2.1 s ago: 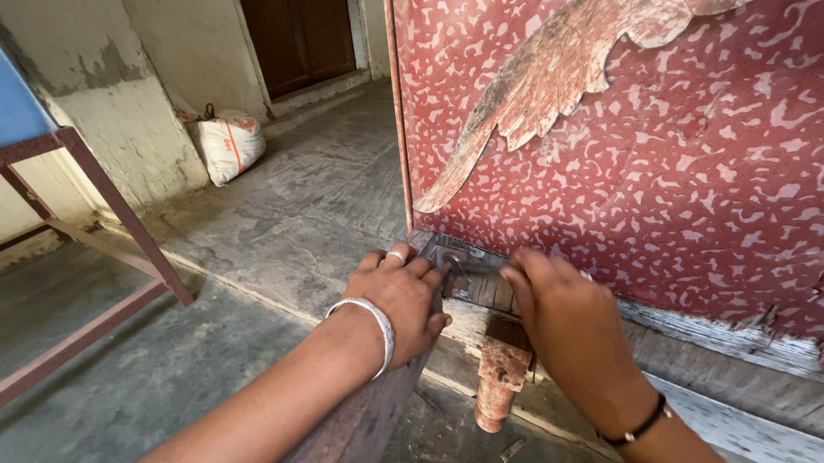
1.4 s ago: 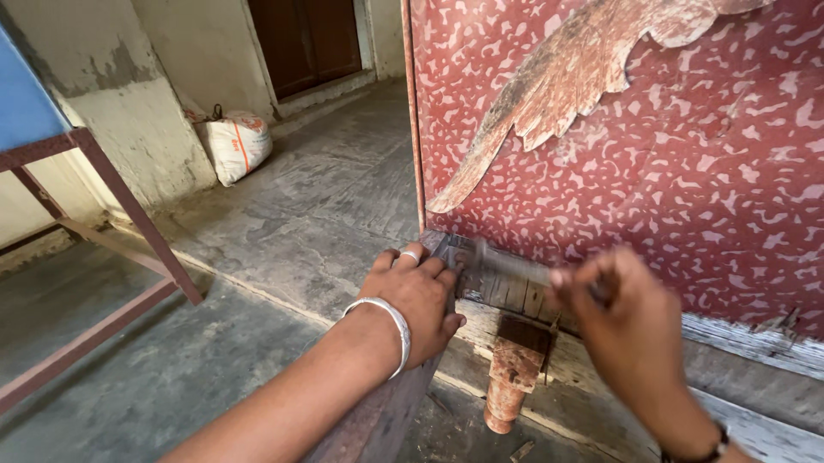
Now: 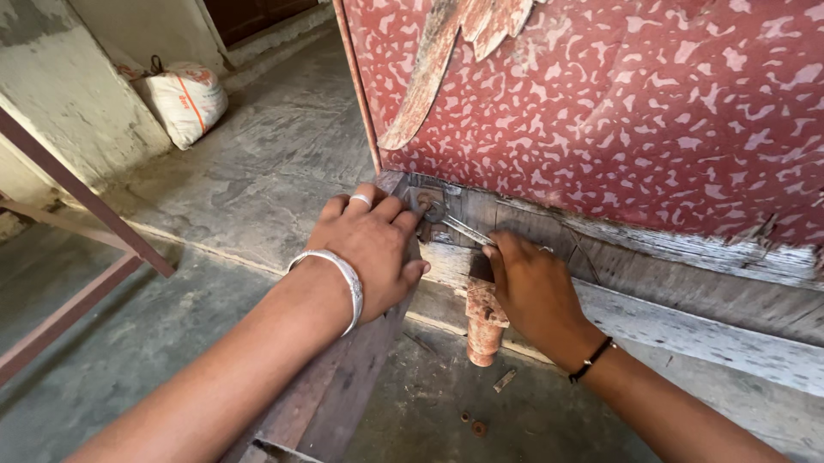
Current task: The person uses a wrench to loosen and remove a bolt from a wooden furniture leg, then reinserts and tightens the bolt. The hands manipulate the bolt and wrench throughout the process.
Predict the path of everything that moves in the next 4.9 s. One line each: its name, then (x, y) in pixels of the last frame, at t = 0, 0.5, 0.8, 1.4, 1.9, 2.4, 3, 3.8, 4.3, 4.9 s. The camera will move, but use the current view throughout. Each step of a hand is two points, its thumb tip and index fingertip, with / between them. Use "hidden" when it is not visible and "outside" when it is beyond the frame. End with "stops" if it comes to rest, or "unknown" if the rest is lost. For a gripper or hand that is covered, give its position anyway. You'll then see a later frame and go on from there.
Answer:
small metal wrench: (467, 231) (458, 228) (476, 228) (459, 208) (495, 202) (488, 198) (485, 210) (483, 215) stops
left hand: (420, 269)/(409, 219) (419, 270)/(413, 212) (421, 268)/(413, 209) (421, 266)/(413, 211) (421, 213)/(415, 204) (421, 203)/(412, 203) (425, 202)/(414, 202) (431, 216)/(411, 203) (427, 210)/(415, 190) (437, 212)/(415, 202)
right hand: (490, 255)/(495, 248) (488, 255)/(489, 246) (495, 245)/(500, 248) (486, 236)/(495, 232) (521, 211)/(531, 204) (515, 212)/(527, 206) (506, 220)/(517, 212) (506, 226)/(518, 220) (507, 230)/(518, 224) (508, 233)/(516, 227)

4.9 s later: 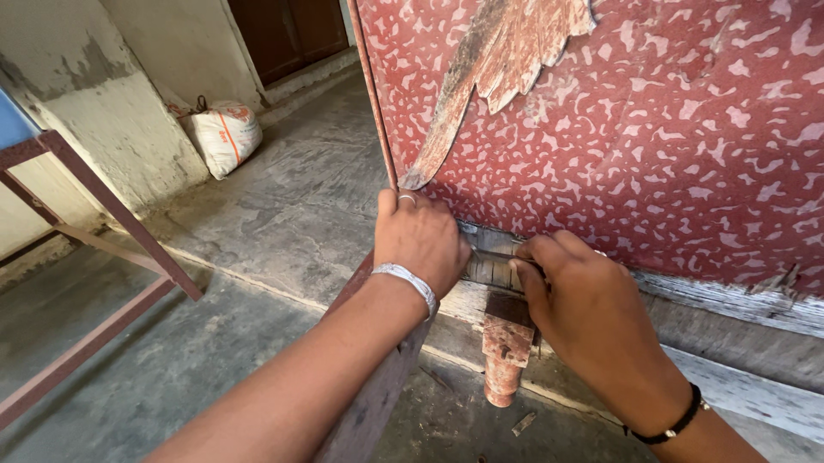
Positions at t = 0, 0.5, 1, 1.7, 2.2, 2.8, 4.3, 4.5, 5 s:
left hand: (453, 245)/(432, 235) (446, 245)/(434, 226) (452, 249)/(432, 235) (455, 226)/(413, 193) (447, 237)/(380, 201) (433, 219)/(374, 204) (450, 237)/(386, 208) (442, 227)/(386, 201) (448, 239)/(387, 208)

